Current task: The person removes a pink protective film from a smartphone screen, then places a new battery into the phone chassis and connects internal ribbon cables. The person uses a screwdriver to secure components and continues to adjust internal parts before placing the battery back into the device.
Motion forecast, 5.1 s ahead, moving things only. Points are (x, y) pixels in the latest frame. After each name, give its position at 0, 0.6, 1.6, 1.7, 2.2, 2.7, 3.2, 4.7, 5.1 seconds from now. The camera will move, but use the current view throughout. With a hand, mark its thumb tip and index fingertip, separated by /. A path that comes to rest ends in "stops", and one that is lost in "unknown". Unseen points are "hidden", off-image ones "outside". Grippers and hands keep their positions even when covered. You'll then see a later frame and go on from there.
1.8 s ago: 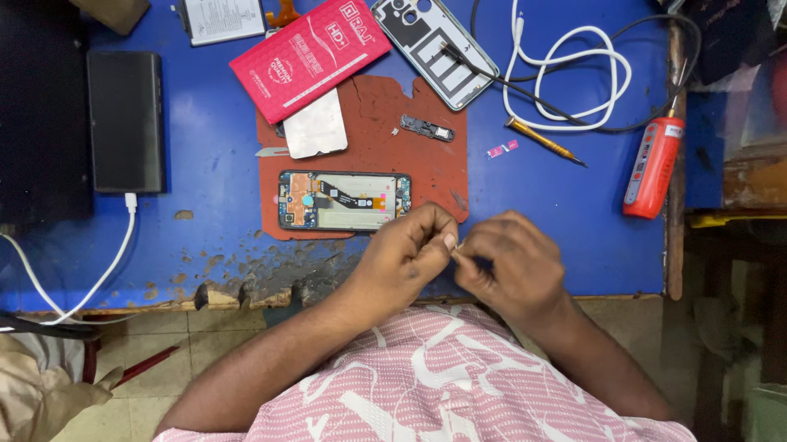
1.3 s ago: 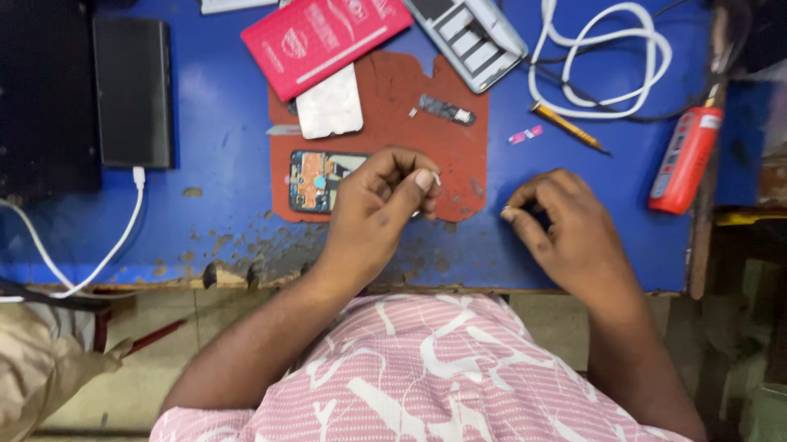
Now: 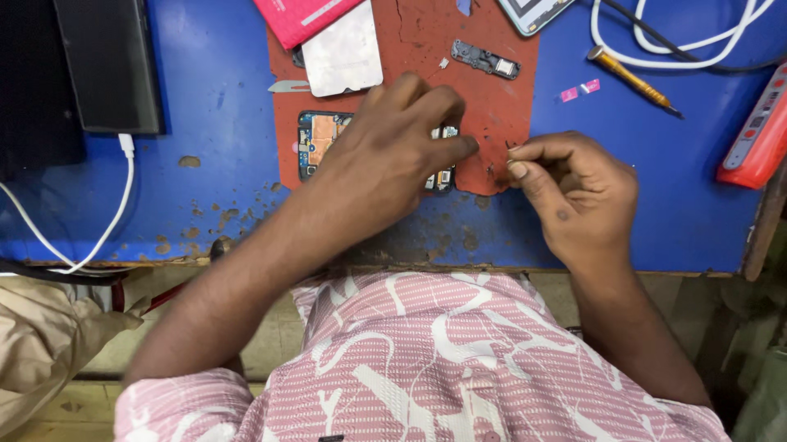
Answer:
left hand: (430, 163)/(463, 148) (428, 143)/(444, 148) (422, 136)/(428, 128) (423, 135)/(429, 127) (423, 133)/(427, 130) (423, 136)/(428, 129) (426, 134)/(428, 129) (436, 130)/(451, 119) (416, 143)/(420, 123)
right hand: (519, 161)/(519, 152) (504, 163)/(505, 149) (451, 149)/(454, 144) (451, 150)/(448, 142) (467, 164)/(444, 139) (472, 174)/(441, 147) (465, 166)/(440, 143) (461, 167)/(444, 150) (460, 163)/(445, 143)

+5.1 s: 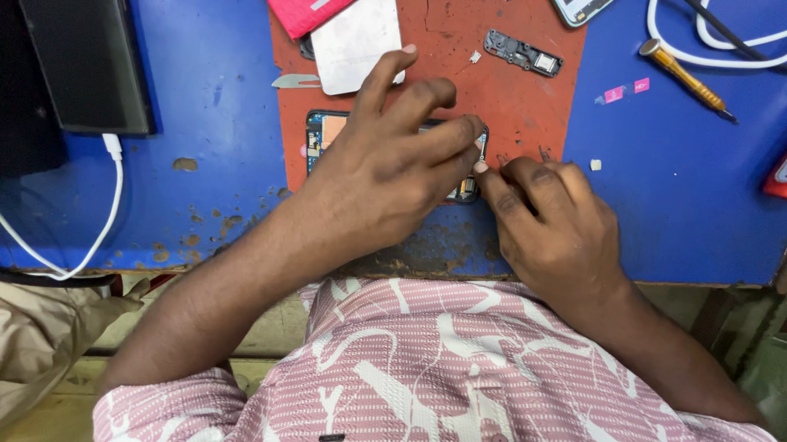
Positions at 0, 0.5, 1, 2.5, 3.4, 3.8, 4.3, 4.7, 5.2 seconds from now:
black plastic speaker module: (523, 53) (523, 53) (523, 53) (523, 53) (506, 74) (550, 110) (539, 127) (526, 157) (481, 185)
left hand: (453, 173)/(459, 150) (450, 181)/(457, 154) (453, 188)/(453, 170) (439, 203)/(451, 172) (422, 215)/(444, 190) (419, 209)/(441, 184) (425, 215)/(440, 186) (430, 215)/(443, 185) (428, 214)/(448, 182)
right hand: (498, 191)/(485, 171) (501, 186)/(481, 167) (505, 199)/(478, 177) (514, 210)/(482, 191) (524, 118)/(534, 108) (552, 149)/(563, 149) (510, 175)/(554, 86) (502, 182)/(537, 135) (465, 204)/(493, 167)

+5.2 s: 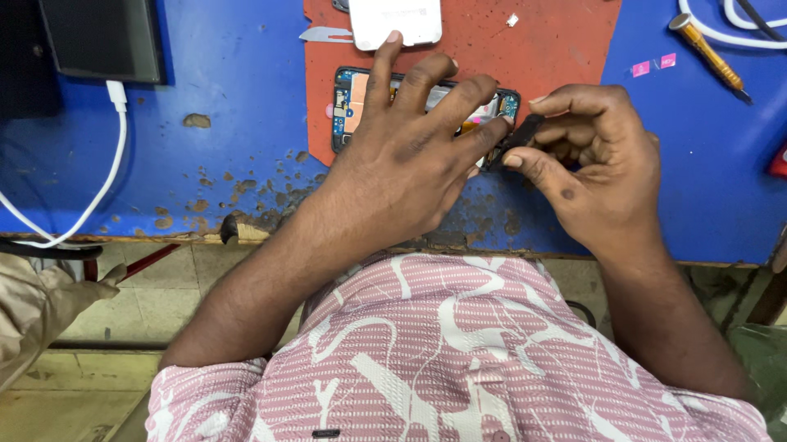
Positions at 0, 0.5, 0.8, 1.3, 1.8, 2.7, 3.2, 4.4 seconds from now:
black plastic speaker module: (515, 141) (508, 135) (505, 131) (501, 128) (507, 123) (511, 122) (514, 116) (502, 125)
left hand: (473, 161)/(499, 125) (473, 165)/(494, 124) (472, 171)/(484, 112) (472, 166)/(490, 107) (478, 158)/(497, 117) (502, 154)/(500, 140) (506, 156)/(513, 113) (349, 126)/(346, 75)
right hand: (511, 151)/(544, 111) (497, 151)/(532, 111) (496, 146)/(522, 92) (495, 156)/(516, 97) (535, 130)/(547, 108) (562, 137)/(546, 104) (559, 132)/(544, 107) (493, 176)/(509, 142)

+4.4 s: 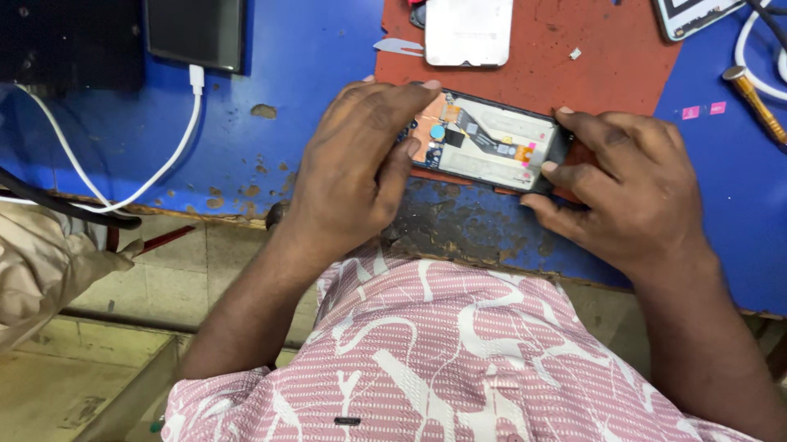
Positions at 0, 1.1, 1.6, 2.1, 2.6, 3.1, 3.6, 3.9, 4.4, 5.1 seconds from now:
opened smartphone chassis: (482, 141) (485, 140) (490, 149) (480, 136) (472, 122) (458, 106) (465, 98) stops
left hand: (413, 140)/(424, 93) (439, 128)/(446, 116) (491, 128)/(492, 112) (437, 94)/(445, 78) (419, 134)/(429, 101) (416, 142)/(428, 96) (423, 145)/(429, 96) (422, 137)/(427, 86) (427, 142)/(427, 89) (427, 142)/(429, 92)
right hand: (537, 204)/(561, 174) (548, 187)/(562, 168) (498, 174)/(531, 152) (493, 140)/(509, 118) (477, 123)/(478, 102) (466, 113)/(465, 87) (461, 105)/(465, 80) (460, 104)/(463, 79) (458, 104)/(460, 83) (467, 103)/(464, 89)

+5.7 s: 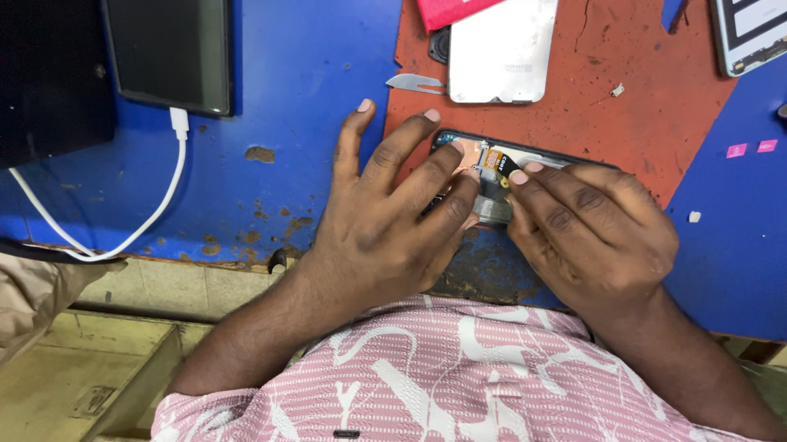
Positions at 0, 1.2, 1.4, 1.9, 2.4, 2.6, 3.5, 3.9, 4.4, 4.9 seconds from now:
opened smartphone chassis: (516, 183) (517, 193) (515, 188) (516, 216) (519, 235) (518, 251) (573, 273) (567, 265) (501, 274) (518, 271)
black plastic speaker module: hidden hidden hidden (596, 240) (588, 253) hidden hidden hidden hidden (513, 370)
left hand: (464, 219)/(466, 178) (471, 220)/(474, 172) (475, 220)/(473, 168) (472, 240)/(476, 189) (463, 281)/(489, 207) (464, 283)/(487, 226) (531, 303)/(545, 242) (515, 275)/(489, 185) (426, 284)/(549, 259) (442, 302)/(565, 279)
right hand: (518, 191)/(517, 175) (510, 202)/(515, 186) (509, 201)/(514, 182) (625, 237)/(625, 226) (542, 292)/(564, 237) (551, 291)/(570, 256) (624, 304)/(632, 255) (616, 309)/(636, 263) (510, 340)/(501, 340) (517, 352)/(522, 302)

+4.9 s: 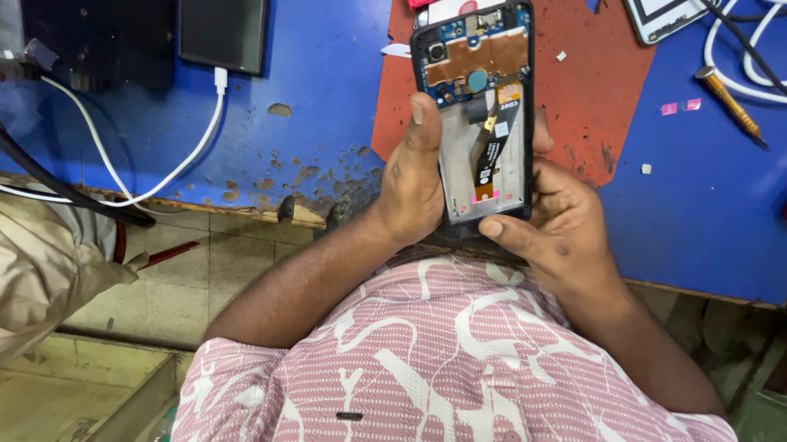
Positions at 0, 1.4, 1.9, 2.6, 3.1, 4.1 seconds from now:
opened smartphone chassis: (480, 120) (495, 147) (509, 153) (512, 165) (500, 161) (484, 155)
black plastic speaker module: (484, 225) (480, 236) (480, 238) (478, 248) (481, 246) (475, 238)
left hand: (409, 105)/(521, 128) (440, 138)/(510, 136) (456, 141)/(515, 119) (465, 148)/(524, 132) (502, 191)/(515, 136) (490, 181)/(504, 141)
right hand: (490, 222)/(492, 180) (483, 185)/(483, 174) (489, 189)/(531, 149) (518, 176)/(527, 140) (523, 172)/(580, 130) (520, 183)/(518, 132)

